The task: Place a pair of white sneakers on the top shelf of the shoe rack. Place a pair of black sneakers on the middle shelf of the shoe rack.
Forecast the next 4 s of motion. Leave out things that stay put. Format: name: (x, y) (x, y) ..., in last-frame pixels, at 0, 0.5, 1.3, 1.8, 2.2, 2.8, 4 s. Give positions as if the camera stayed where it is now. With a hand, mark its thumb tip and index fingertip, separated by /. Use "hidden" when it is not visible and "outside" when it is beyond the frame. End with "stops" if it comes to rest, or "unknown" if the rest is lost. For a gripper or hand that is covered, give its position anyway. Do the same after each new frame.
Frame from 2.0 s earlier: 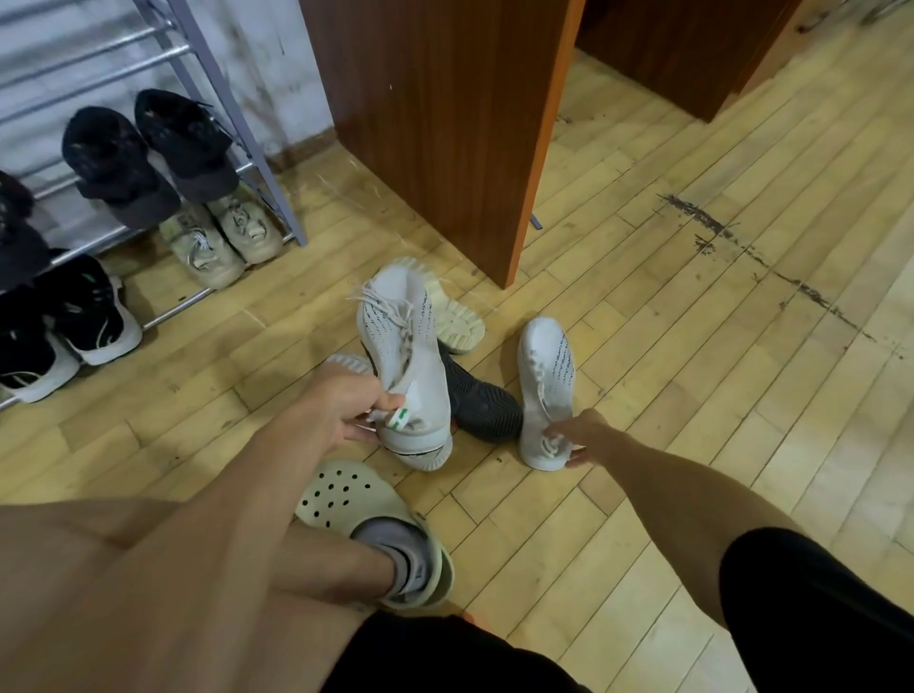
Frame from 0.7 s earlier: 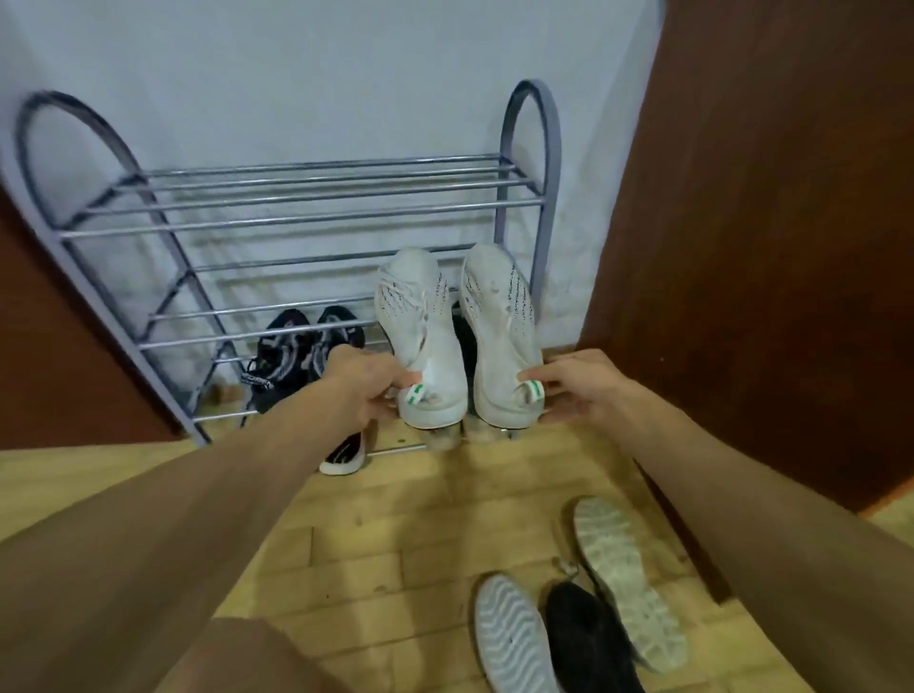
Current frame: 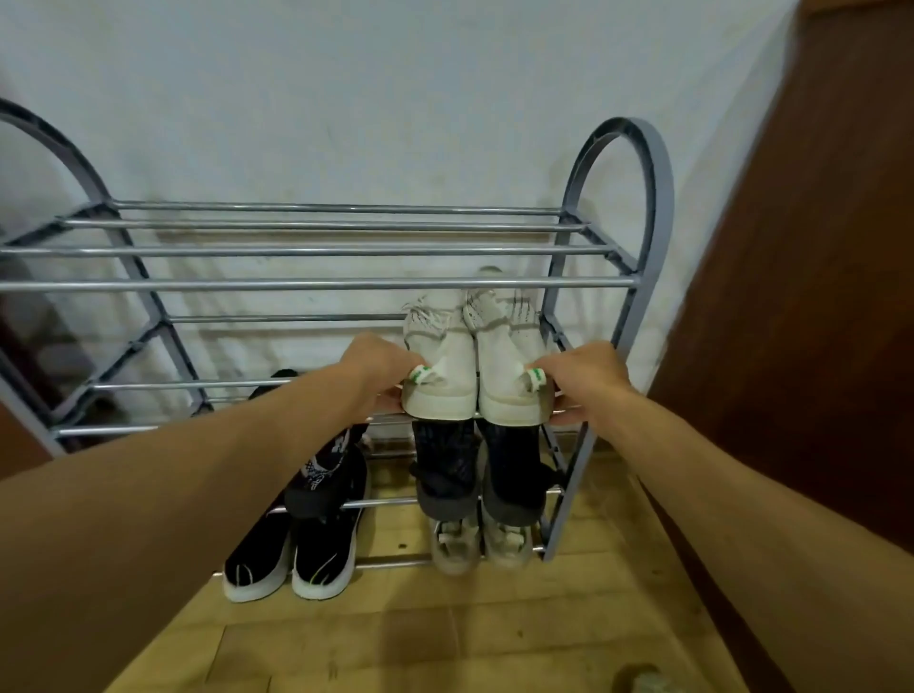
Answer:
black sneaker with red accents: outside outside outside outside outside outside (486, 444)
left hand: (428, 371)/(428, 372) (433, 364)/(427, 375) outside outside outside outside outside
right hand: (526, 371)/(536, 374) (539, 382)/(549, 381) outside outside outside outside outside

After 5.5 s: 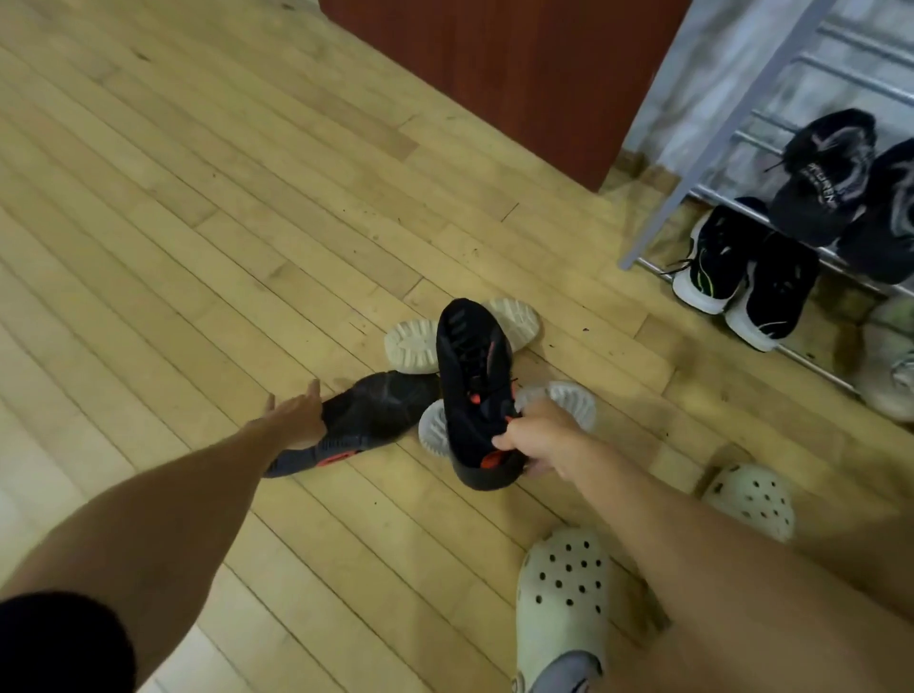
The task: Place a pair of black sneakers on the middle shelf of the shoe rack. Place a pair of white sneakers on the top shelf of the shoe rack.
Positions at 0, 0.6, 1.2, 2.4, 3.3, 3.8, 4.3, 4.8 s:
black sneaker with red accents: (477, 393) (461, 402) (480, 450) (716, 234) outside outside outside outside
black sneaker with red accents: (357, 419) (352, 468) (350, 488) (493, 221) outside outside outside outside
white sneaker with wavy sole: (550, 404) (550, 404) (550, 404) (550, 404) (550, 404) (550, 404) (550, 404) (507, 423)
left hand: (314, 422)/(312, 377) (355, 507)/(346, 474) (310, 541)/(289, 519) (498, 302)/(466, 315) outside outside (702, 272)/(665, 276) (479, 424)/(469, 387)
right hand: (493, 439)/(502, 427) (473, 462)/(485, 437) (512, 501)/(522, 476) (802, 342)/(810, 307) outside outside (777, 281)/(776, 275) (606, 403)/(609, 396)

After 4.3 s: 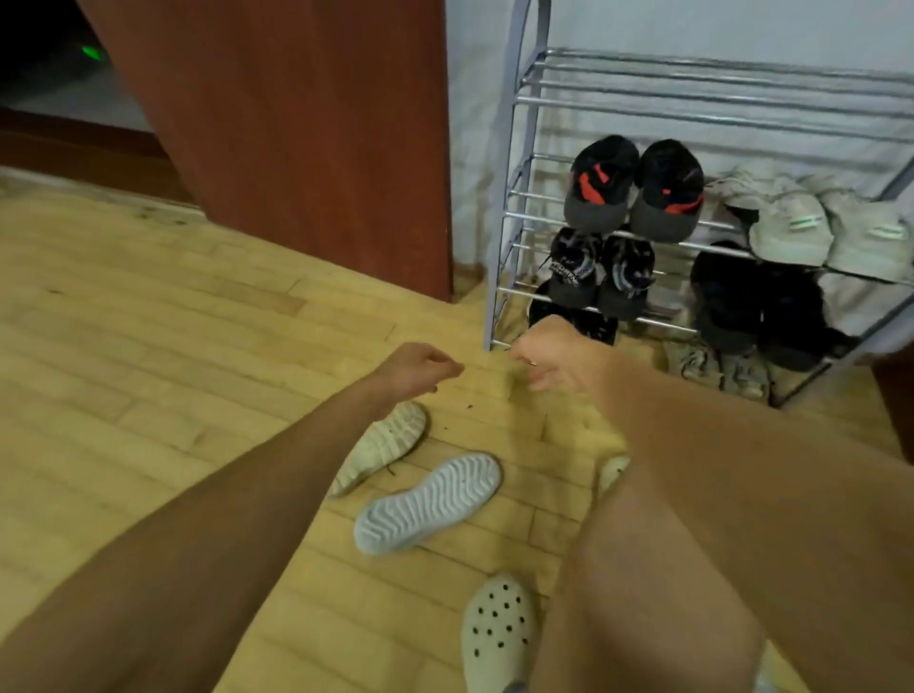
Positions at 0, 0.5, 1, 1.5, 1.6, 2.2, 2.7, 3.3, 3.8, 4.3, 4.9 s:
white sneaker with wavy sole: (427, 503) (428, 509) (437, 512) (462, 563) (463, 565) (459, 575) (435, 433) (786, 237) outside (791, 522) (726, 510)
white sneaker with wavy sole: outside outside outside outside outside outside outside outside outside (770, 673) (803, 627)
left hand: (464, 365)/(454, 371) (391, 517)/(380, 488) (394, 537)/(376, 501) (419, 580)/(413, 561) (419, 582)/(408, 553) (426, 613)/(422, 597) (406, 494)/(408, 489) (739, 349)/(736, 315) outside (796, 566)/(793, 552) (736, 558)/(724, 544)
right hand: (508, 358)/(517, 351) (469, 465)/(477, 458) (473, 444)/(477, 439) (485, 474)/(487, 475) (489, 474)/(491, 473) (481, 462)/(483, 461) (489, 413)/(494, 417) (887, 397)/(894, 405) outside outside (782, 662)/(801, 653)

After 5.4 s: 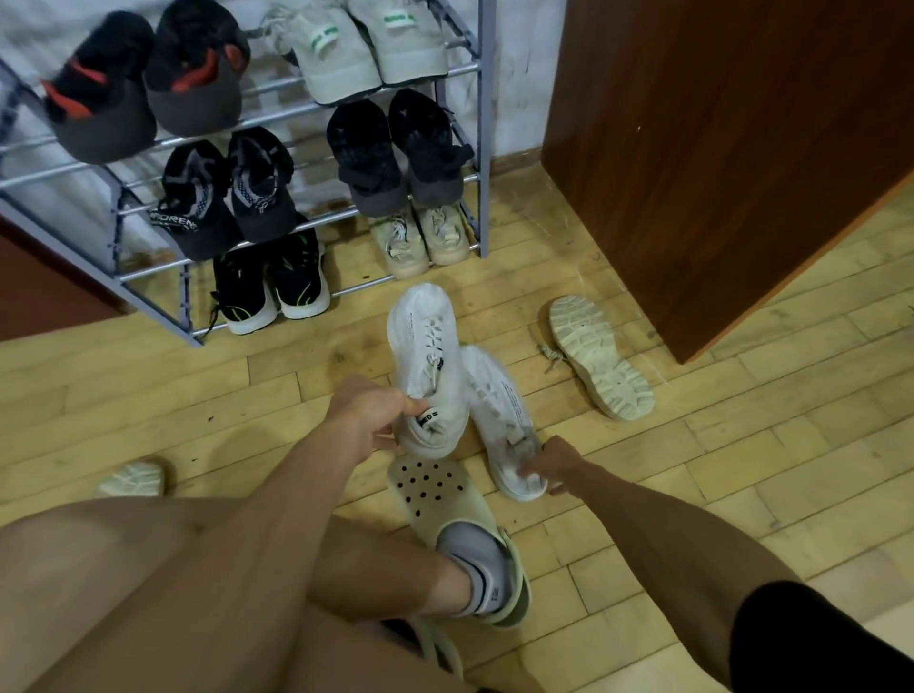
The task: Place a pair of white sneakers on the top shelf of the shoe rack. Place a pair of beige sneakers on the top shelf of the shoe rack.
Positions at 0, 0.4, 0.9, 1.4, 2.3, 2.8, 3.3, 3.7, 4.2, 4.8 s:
white sneaker with wavy sole: (427, 370) (426, 358) (323, 134) outside outside stops
white sneaker with wavy sole: (503, 423) (507, 401) (464, 129) outside outside stops
beige chunky sneaker: (600, 357) (600, 357) (600, 357) (600, 357) (600, 357) (600, 357) (592, 359) (556, 366) (520, 388) (427, 277)
left hand: (433, 409)/(414, 407) (437, 387)/(424, 395) (302, 185)/(282, 194) outside outside (565, 323)/(557, 327) (500, 384)/(500, 379) (503, 419)/(505, 412) (484, 410)/(482, 407) (455, 333)/(445, 333)
right hand: (519, 475)/(538, 461) (536, 459)/(539, 449) (527, 258)/(529, 223) outside outside (626, 323)/(628, 317) (621, 404)/(649, 383) (588, 437)/(586, 396) (542, 424)/(563, 405) (480, 356)/(466, 333)

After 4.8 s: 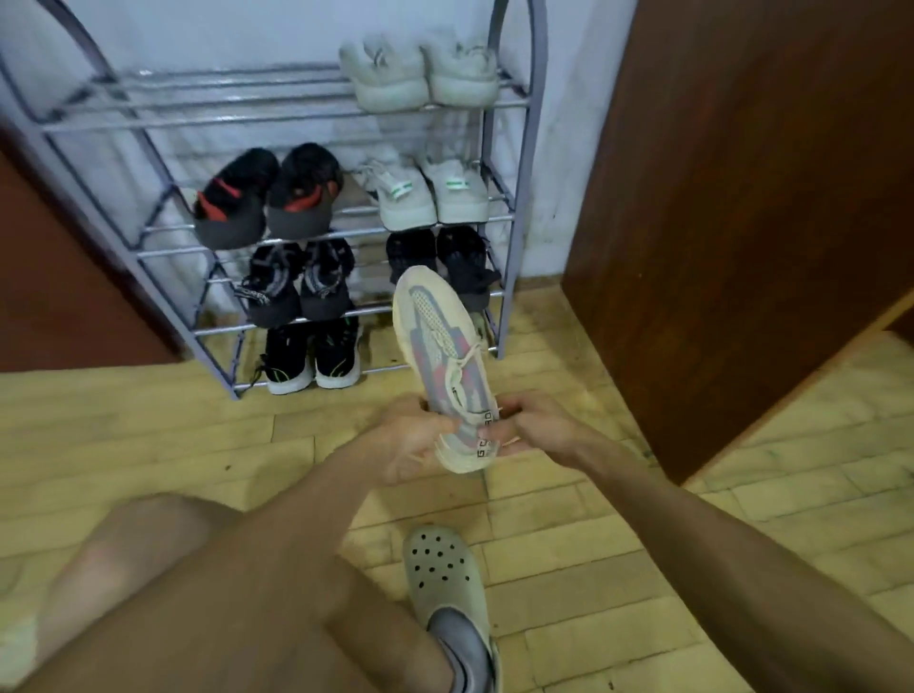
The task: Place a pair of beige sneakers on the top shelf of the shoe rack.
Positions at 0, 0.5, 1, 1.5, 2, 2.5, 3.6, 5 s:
beige chunky sneaker: (446, 367) (157, 209) (63, 387) (158, 453) (178, 454) (197, 468) (120, 387) (291, 88)
beige chunky sneaker: (17, 650) (17, 650) (17, 650) (66, 584) (102, 585) (158, 613) outside (141, 24)
left hand: (462, 418)/(453, 417) (77, 274)/(89, 299) outside (20, 613)/outside (45, 659)/(31, 627) (100, 667)/(91, 652) (27, 576)/(17, 580) (150, 45)/(159, 67)
right hand: (480, 442)/(471, 420) (152, 284)/(158, 264) outside/(27, 420) (126, 482)/(145, 465) (148, 488)/(169, 473) (170, 508)/(188, 488) (83, 454)/(107, 410) (283, 66)/(291, 100)

